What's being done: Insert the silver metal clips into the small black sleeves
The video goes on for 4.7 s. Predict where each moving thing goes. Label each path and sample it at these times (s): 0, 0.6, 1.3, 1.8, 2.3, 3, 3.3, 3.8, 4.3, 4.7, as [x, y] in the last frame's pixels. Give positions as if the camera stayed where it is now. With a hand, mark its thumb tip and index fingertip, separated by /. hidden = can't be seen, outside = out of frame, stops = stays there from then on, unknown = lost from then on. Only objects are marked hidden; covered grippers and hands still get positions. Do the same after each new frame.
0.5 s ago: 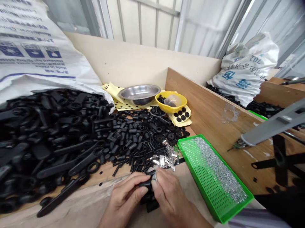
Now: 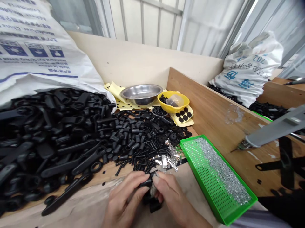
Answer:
small black sleeve: [148, 182] [147, 182] [150, 185] [154, 189] [154, 188] [154, 184] [152, 183] [152, 185] [152, 186] [153, 188]
left hand: [144, 187]/[150, 181] [144, 185]/[150, 180] [148, 188]/[154, 184] [152, 187]/[155, 183] [153, 190]/[159, 186] [153, 187]/[157, 183] [152, 187]/[156, 179] [152, 190]/[156, 182] [151, 190]/[155, 182] [153, 191]/[160, 187]
right hand: [155, 177]/[157, 194] [155, 184]/[154, 193] [159, 185]/[154, 192] [162, 190]/[158, 197] [163, 186]/[159, 199] [161, 182]/[160, 194] [159, 178]/[159, 189] [160, 181]/[161, 194] [158, 183]/[161, 196] [159, 188]/[159, 196]

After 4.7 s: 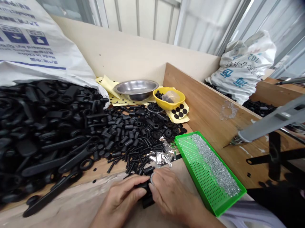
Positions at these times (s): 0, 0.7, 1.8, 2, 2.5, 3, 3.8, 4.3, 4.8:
small black sleeve: [145, 185] [148, 186] [145, 185] [145, 185] [144, 184] [146, 186] [145, 185] [139, 183] hidden
left hand: [146, 188]/[152, 183] [144, 191]/[150, 182] [147, 189]/[152, 182] [145, 188]/[150, 181] [144, 186]/[152, 180] [144, 185]/[147, 183] [146, 189]/[149, 184] [142, 184]/[145, 182] [139, 161]/[142, 164]
right hand: [152, 184]/[151, 192] [153, 182]/[154, 192] [153, 181]/[155, 193] [152, 180]/[156, 194] [151, 182]/[151, 193] [153, 190]/[153, 195] [163, 165]/[165, 173] [152, 162]/[151, 165] [150, 157]/[149, 160]

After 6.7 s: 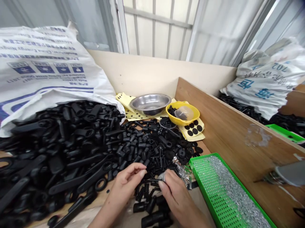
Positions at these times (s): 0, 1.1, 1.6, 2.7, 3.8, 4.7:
small black sleeve: hidden hidden [129, 176] [156, 194] [151, 203] [151, 207]
left hand: [146, 173]/[147, 172] [143, 189]/[146, 187] [127, 174]/[127, 168] [152, 199]/[158, 193] [151, 208]/[155, 197] [148, 213]/[155, 204]
right hand: [162, 182]/[163, 191] [164, 186]/[159, 188] [169, 188]/[162, 180] [168, 194]/[165, 207] [159, 201]/[162, 214] [161, 204]/[159, 218]

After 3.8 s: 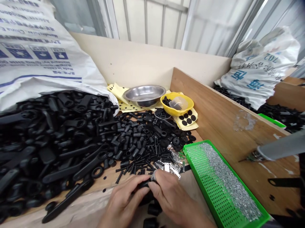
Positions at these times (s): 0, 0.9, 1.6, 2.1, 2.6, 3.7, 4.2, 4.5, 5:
small black sleeve: [146, 184] [145, 188] [143, 192] [143, 191] [146, 195] [146, 196] [145, 196] [143, 194] [140, 198]
left hand: [146, 188]/[150, 179] [143, 192]/[149, 184] [144, 196]/[150, 191] [145, 192]/[151, 188] [144, 200]/[150, 192] [146, 198]/[151, 190] [145, 200]/[150, 191] [144, 195]/[149, 186] [139, 204]/[145, 196]
right hand: [153, 182]/[156, 192] [155, 184]/[154, 195] [154, 191]/[152, 200] [153, 191]/[154, 200] [155, 189]/[154, 203] [155, 195]/[155, 205] [154, 192]/[156, 204] [159, 189]/[160, 197] [150, 198]/[150, 207]

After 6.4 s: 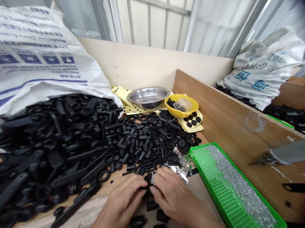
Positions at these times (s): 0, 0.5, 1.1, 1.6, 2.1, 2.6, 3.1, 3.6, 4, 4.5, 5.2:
small black sleeve: hidden hidden [151, 183] [154, 195] [154, 200] [157, 201] [158, 201] [163, 198] [165, 199] [167, 201] [163, 206]
left hand: [139, 188]/[145, 186] [131, 166]/[138, 165] [150, 177]/[149, 174] [154, 199]/[156, 192] [155, 200]/[157, 199] [157, 197]/[158, 196] [160, 205]/[163, 200] [163, 197]/[163, 194] [165, 199]/[165, 196] [164, 211]/[171, 204] [163, 210]/[170, 209]
right hand: [155, 186]/[158, 192] [161, 176]/[164, 185] [164, 180]/[163, 189] [164, 193]/[165, 205] [163, 202]/[162, 210] [167, 202]/[167, 203] [169, 199]/[171, 214] [172, 198]/[175, 208] [173, 201]/[175, 212] [174, 196]/[173, 213] [173, 201]/[175, 217]

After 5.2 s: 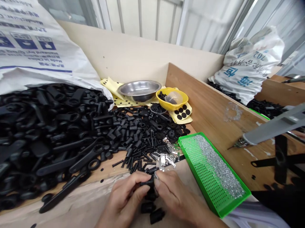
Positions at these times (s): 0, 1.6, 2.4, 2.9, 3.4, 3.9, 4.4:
small black sleeve: hidden hidden hidden [129, 149] [144, 154] [146, 158] [147, 161]
right hand: [157, 179]/[159, 192] [166, 150]/[164, 152] [157, 145]/[161, 150] [153, 145]/[160, 152] [151, 153]/[154, 158] [155, 160]/[156, 163] [153, 166]/[155, 167]

